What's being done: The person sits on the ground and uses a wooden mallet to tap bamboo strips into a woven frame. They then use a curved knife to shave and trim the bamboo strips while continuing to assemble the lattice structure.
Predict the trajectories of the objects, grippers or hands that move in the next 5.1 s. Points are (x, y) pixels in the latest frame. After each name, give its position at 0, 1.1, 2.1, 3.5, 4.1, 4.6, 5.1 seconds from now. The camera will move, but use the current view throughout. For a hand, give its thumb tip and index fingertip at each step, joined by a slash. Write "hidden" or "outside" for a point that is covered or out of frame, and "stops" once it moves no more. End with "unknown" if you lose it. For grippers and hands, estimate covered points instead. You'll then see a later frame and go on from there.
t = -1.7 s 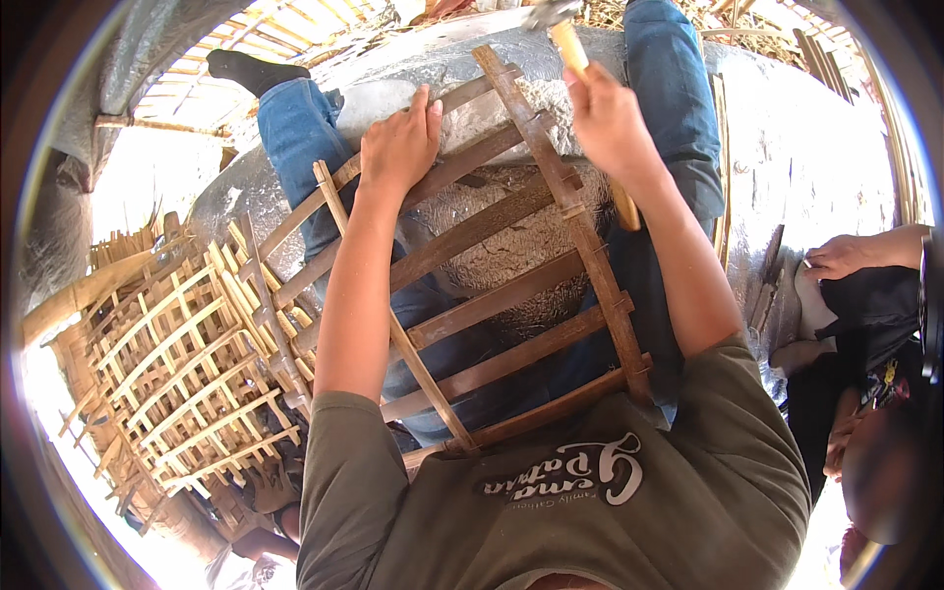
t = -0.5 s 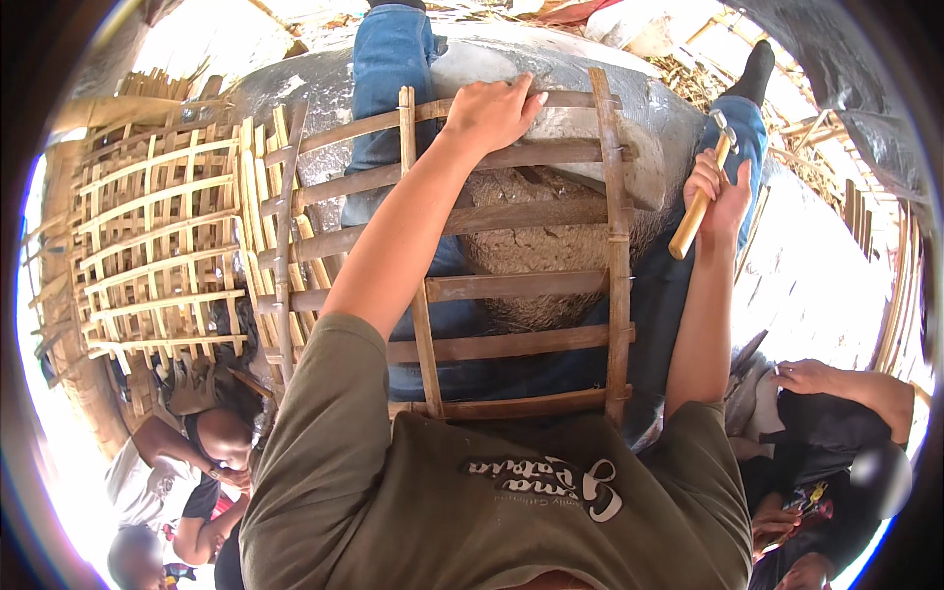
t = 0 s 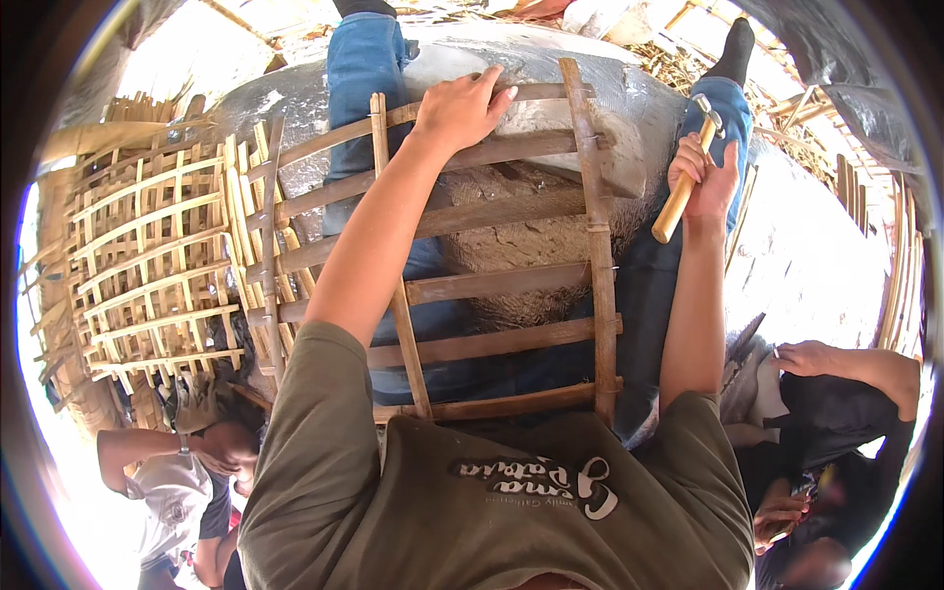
bamboo lattice frame: (435, 248) (429, 251) (422, 254) (426, 251) (422, 234) (420, 227) (421, 184)
left hand: (508, 90)/(493, 67) (358, 220)/(342, 233) (354, 198)/(353, 178) (398, 204)/(375, 218) (376, 186)/(361, 210) (372, 179)/(355, 206) (352, 131)/(333, 162)
right hand: (733, 141)/(699, 141) (730, 139)/(694, 141) (731, 137)/(695, 140) (709, 123)/(684, 136) (733, 137)/(709, 146) stops

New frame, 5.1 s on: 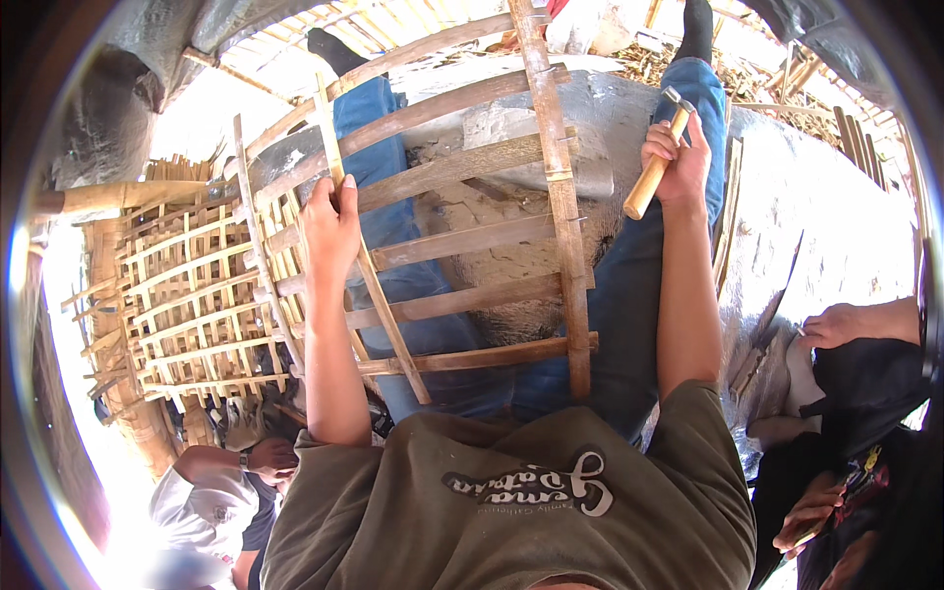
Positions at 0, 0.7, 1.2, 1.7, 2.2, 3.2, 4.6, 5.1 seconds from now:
bamboo lattice frame: (413, 214) (436, 240) (430, 243) (430, 243) (434, 244) (209, 156) (383, 186) (475, 174)
wooden-handled hammer: (659, 159) (659, 159) (663, 161) (661, 163) (658, 170) (655, 177) (682, 318) (643, 265)
left hand: (350, 178)/(340, 204) (396, 184)/(383, 190) (401, 313)/(383, 288) (379, 321)/(364, 307) (396, 341)/(388, 351) (91, 302)/(146, 284) (194, 253)/(238, 269) (342, 160)/(362, 196)
right hand: (692, 112)/(672, 127) (693, 113)/(673, 129) (693, 115)/(669, 129) (693, 117)/(670, 133) (688, 121)/(667, 137) (692, 135)/(673, 150) (684, 261)/(695, 276) (638, 214)/(646, 231)

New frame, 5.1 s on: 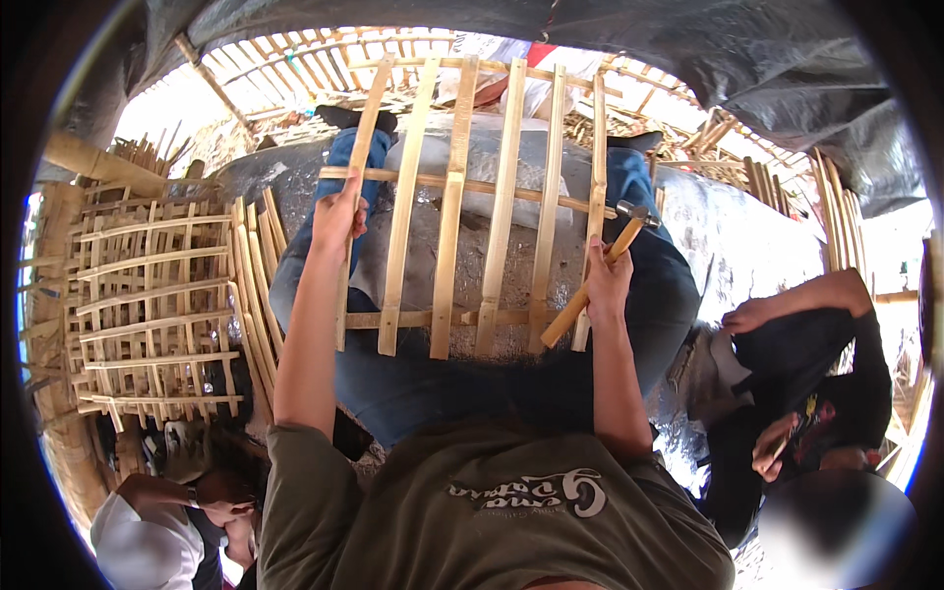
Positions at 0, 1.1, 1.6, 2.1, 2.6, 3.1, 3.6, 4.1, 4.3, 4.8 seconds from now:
bamboo lattice frame: (475, 199) (499, 207) (500, 192) (501, 200) (500, 201) (498, 195) (504, 190) (507, 190) (502, 191) (501, 197)
left hand: (355, 170)/(362, 208) (394, 171)/(403, 195) (397, 174)/(408, 197) (363, 172)/(385, 200) (375, 171)/(376, 195) (250, 263)/(248, 263) (292, 360)/(282, 362) stops

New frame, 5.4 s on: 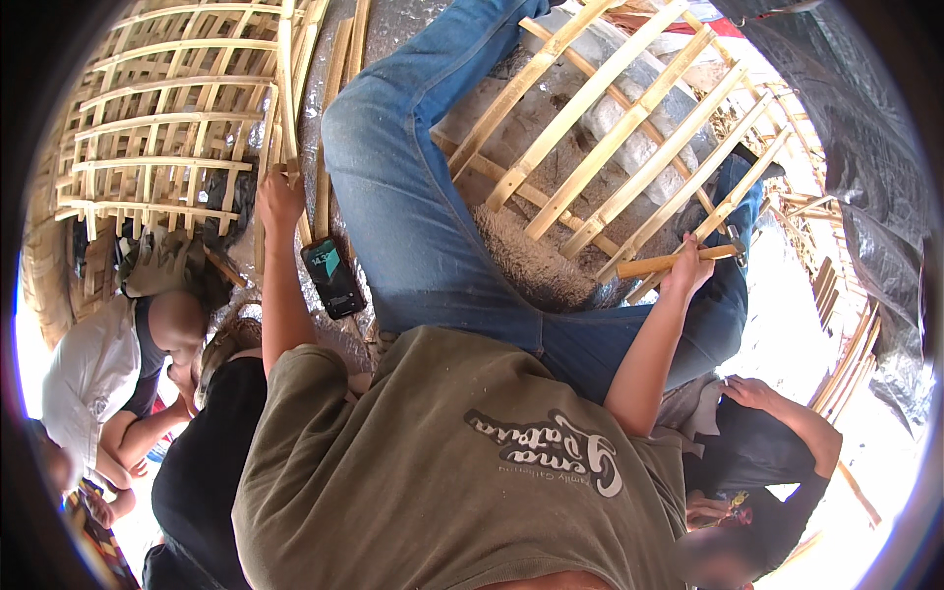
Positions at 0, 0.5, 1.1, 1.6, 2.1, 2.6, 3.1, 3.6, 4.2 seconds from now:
bamboo lattice frame: (619, 133) (619, 132) (620, 131) (620, 130) (621, 128) (620, 131) (619, 131) (615, 130) (641, 144)
wooden-handled hammer: (679, 261) (678, 260) (678, 259) (677, 259) (677, 260) (678, 259) (679, 261) (681, 261) (755, 362)
long pale bamboo strip: hidden (280, 99) (292, 92) (293, 93) (294, 99) (293, 96) (293, 95) (267, 62) (399, 5)
left hand: (300, 178)/(288, 170) (269, 164)/(258, 155) (286, 164)/(263, 158) (289, 163)/(264, 153) (295, 165)/(269, 167) (292, 162)/(276, 170) (291, 161)/(293, 171) (264, 137)/(276, 141) (371, 92)/(383, 92)
right hand: (689, 234)/(693, 239) (689, 234)/(694, 237) (690, 235)/(691, 239) (689, 231)/(693, 239) (691, 234)/(692, 238) (692, 235)/(692, 240) (694, 236)/(694, 238) (695, 236)/(694, 236) (758, 343)/(761, 340)

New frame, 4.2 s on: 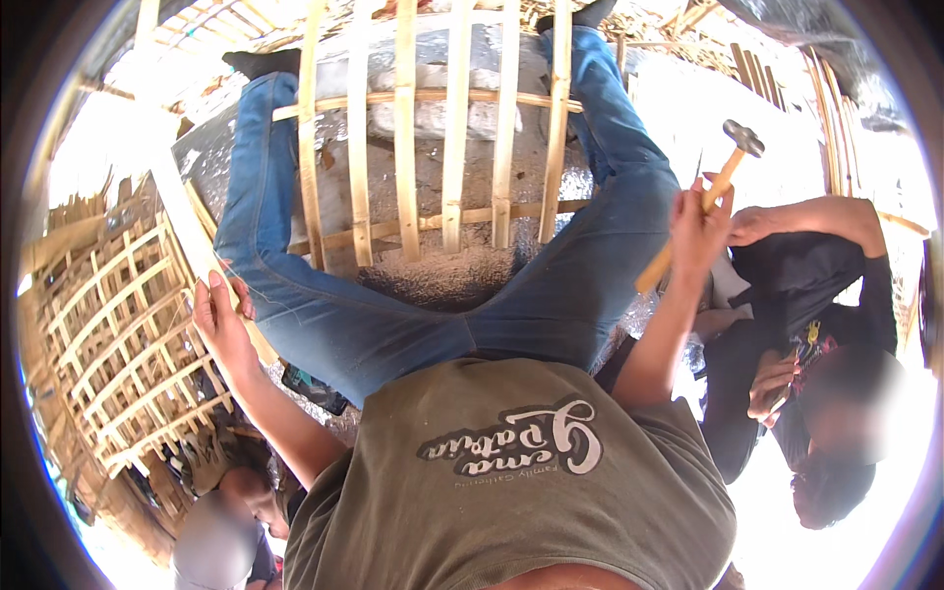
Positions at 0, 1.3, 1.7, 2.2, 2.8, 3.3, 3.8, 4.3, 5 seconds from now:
wooden-handled hammer: (701, 206) (623, 320) (623, 320) (623, 320) (623, 320) hidden hidden hidden hidden
long pale bamboo strip: (180, 206) (439, 134) (429, 135) (426, 146) (454, 153) (414, 129) (450, 110) (456, 117) (465, 105)
long curved knife: hidden (683, 216) (682, 218) (706, 194) (771, 118) (347, 155) (316, 170) (334, 152) (304, 185)
left hand: (212, 272)/(223, 262) (419, 235)/(426, 240) (407, 237)/(415, 235) (410, 241)/(417, 241) (424, 249)/(437, 223) (400, 215)/(410, 200) (427, 247)/(433, 228) (429, 260)/(432, 216) (432, 251)/(443, 211)
right hand: (698, 183)/(701, 176) (670, 264)/(678, 272) (665, 263)/(674, 271) (683, 250)/(672, 259) (691, 208)/(691, 195) (492, 283)/(517, 251) (457, 256)/(480, 224) (461, 221)/(494, 200) (462, 259)/(492, 222)

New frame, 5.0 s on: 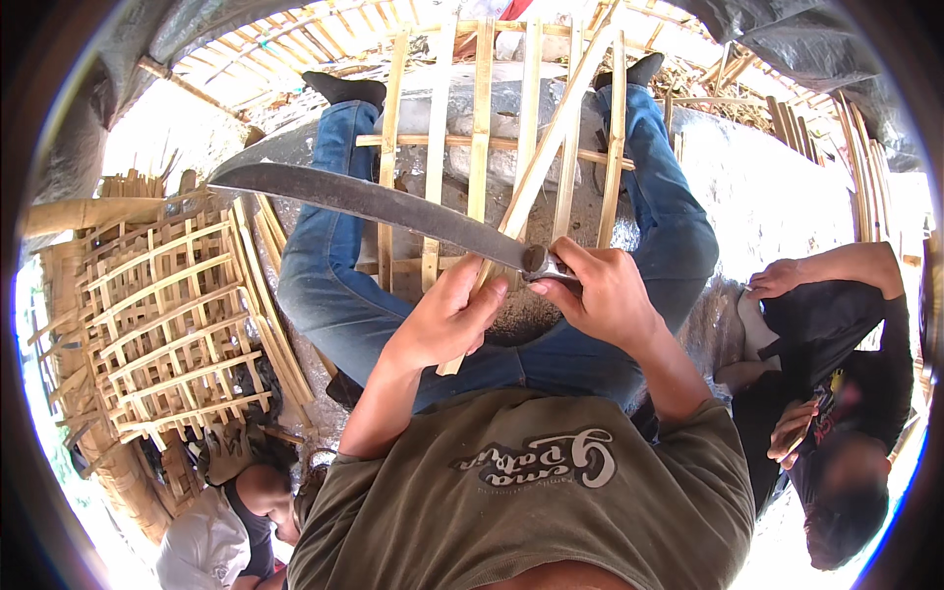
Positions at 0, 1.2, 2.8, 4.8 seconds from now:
long pale bamboo strip: (543, 159) (547, 138) (441, 102) (444, 79)
long curved knife: (398, 208) (410, 198) (361, 97) (335, 128)
left hand: (506, 281)/(516, 249) (509, 253)/(517, 261) (429, 223)/(450, 204) (426, 215)/(422, 179)
right hand: (531, 290)/(558, 262) (554, 253)/(590, 214) (497, 130)/(539, 89) (452, 137)/(495, 104)

